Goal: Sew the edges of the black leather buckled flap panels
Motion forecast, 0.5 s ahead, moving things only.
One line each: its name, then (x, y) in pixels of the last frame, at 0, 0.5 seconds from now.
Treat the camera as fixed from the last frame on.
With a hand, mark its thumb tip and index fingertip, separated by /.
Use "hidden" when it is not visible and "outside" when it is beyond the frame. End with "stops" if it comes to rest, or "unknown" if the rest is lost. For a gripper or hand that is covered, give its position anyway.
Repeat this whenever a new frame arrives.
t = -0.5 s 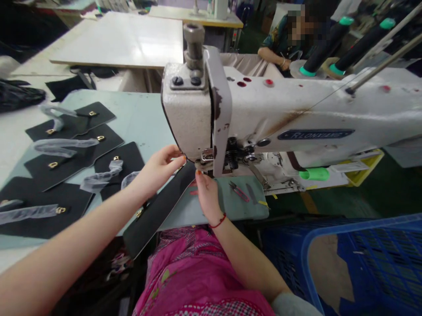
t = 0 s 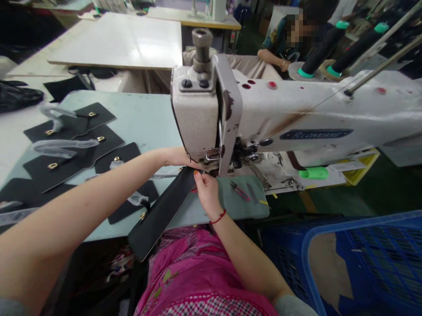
black leather buckled flap panel: (162, 211) (202, 226)
left hand: (206, 170)/(216, 161) (206, 171)/(206, 170)
right hand: (195, 172)/(198, 187) (202, 176)/(206, 188)

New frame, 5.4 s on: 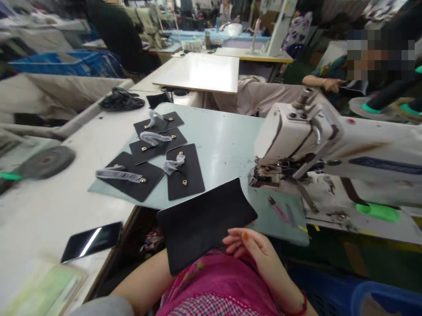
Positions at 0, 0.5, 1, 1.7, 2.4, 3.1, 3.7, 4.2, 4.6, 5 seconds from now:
black leather buckled flap panel: hidden (216, 229) (213, 220) (215, 144) (237, 158) (237, 158) (237, 156) (237, 154) (237, 152) (231, 155)
black leather buckled flap panel: (185, 171) (185, 171) (185, 171) (184, 172) (202, 184) (215, 191) (233, 158) (233, 157) (207, 173) (207, 181)
right hand: (241, 234)/(228, 233) (237, 213)/(228, 207) (237, 203)/(227, 201) (222, 158)/(222, 156) (211, 201)/(208, 197) (230, 208)/(223, 208) (253, 187)/(245, 197) (252, 185)/(242, 193) (242, 179)/(239, 175) (246, 179)/(244, 181)

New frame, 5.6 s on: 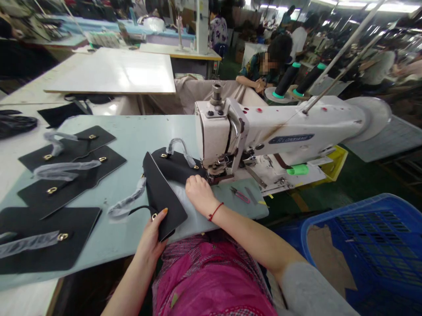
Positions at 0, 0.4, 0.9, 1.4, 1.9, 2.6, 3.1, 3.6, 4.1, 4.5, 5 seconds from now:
black leather buckled flap panel: (177, 167) (181, 155) stops
black leather buckled flap panel: (162, 195) (160, 188) (184, 165) (187, 172) (189, 172) (187, 168) (185, 167) (183, 167) (177, 164) (173, 184) (174, 195)
left hand: (169, 212)/(167, 209) (169, 205)/(166, 201) (195, 178)/(191, 176) (198, 171)/(193, 168) (197, 174)/(196, 177) (200, 178)/(197, 176) (198, 175)/(195, 173) (197, 174)/(193, 175) (198, 180)/(193, 179) (205, 189)/(200, 186) (220, 203)/(223, 202)
right hand: (190, 186)/(190, 185) (190, 177)/(187, 173) (208, 187)/(208, 198) (210, 180)/(208, 192) (210, 180)/(208, 191) (208, 182)/(203, 193) (206, 178)/(199, 189) (204, 178)/(199, 187) (207, 178)/(204, 191) (211, 178)/(214, 192) (234, 191)/(231, 190)

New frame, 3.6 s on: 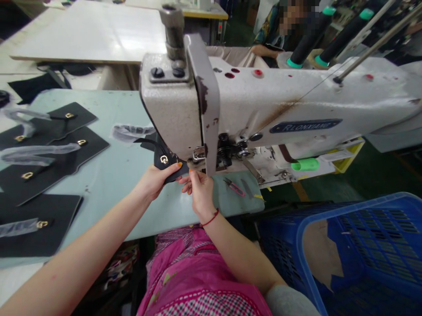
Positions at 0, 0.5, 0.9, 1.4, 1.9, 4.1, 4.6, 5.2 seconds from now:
black leather buckled flap panel: (148, 143) (148, 143) (148, 143) (148, 143) (162, 139) (155, 130) stops
black leather buckled flap panel: (167, 154) (160, 152) (154, 175) (158, 187) (166, 192) (166, 192) (157, 185) (144, 196)
pink thread snips: (235, 187) (235, 187) (235, 187) (231, 186) (239, 185) (227, 179) (235, 188) (235, 188)
left hand: (181, 165)/(179, 164) (182, 171)/(179, 170) (190, 183)/(186, 178) (206, 200)/(212, 197) (173, 161)/(178, 149) (159, 149)/(162, 150) (179, 199)/(167, 185) (177, 197)/(184, 184)
right hand: (191, 169)/(184, 180) (193, 170)/(190, 185) (198, 170)/(201, 186) (227, 184)/(224, 182) (242, 187)/(239, 186) (225, 188)/(223, 181) (198, 181)/(194, 184) (199, 180)/(196, 189)

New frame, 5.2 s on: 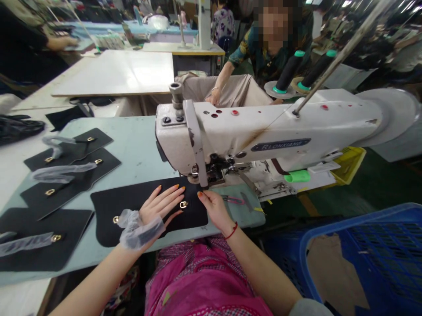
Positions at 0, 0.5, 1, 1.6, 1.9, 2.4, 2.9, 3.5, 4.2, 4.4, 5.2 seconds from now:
black leather buckled flap panel: (149, 209) (154, 211) (156, 207) (156, 202) (154, 205) (150, 206) (150, 206) (148, 204) (149, 202) (147, 200) (166, 188)
left hand: (178, 209)/(185, 196) (180, 207)/(184, 195) (180, 202)/(183, 190) (177, 198)/(179, 190) (178, 196)/(180, 187) (177, 194)/(181, 182) (177, 194)/(180, 183) (180, 198)/(181, 187) (180, 195)/(181, 185) (179, 187)/(179, 182) (176, 176)/(171, 175)
right hand: (199, 193)/(196, 202) (198, 190)/(199, 200) (197, 186)/(200, 200) (199, 206)/(200, 216) (200, 203)/(198, 214) (199, 201)/(201, 217) (199, 202)/(200, 219) (200, 204)/(203, 220) (200, 200)/(201, 217) (199, 195)/(200, 213) (196, 181)/(194, 196)

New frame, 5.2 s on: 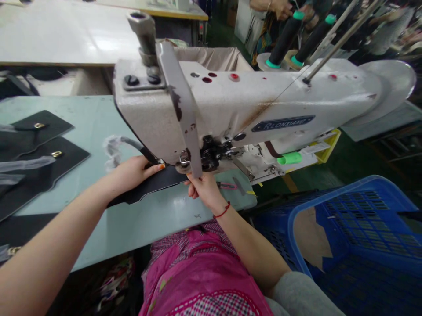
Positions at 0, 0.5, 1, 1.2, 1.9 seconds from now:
left hand: (163, 166)/(157, 166) (183, 188)/(191, 186) (185, 178)/(180, 193) (186, 177)/(181, 189) (184, 172)/(177, 184)
right hand: (186, 170)/(185, 186) (187, 171)/(188, 185) (190, 175)/(191, 187) (190, 175)/(191, 186) (190, 179)/(189, 188)

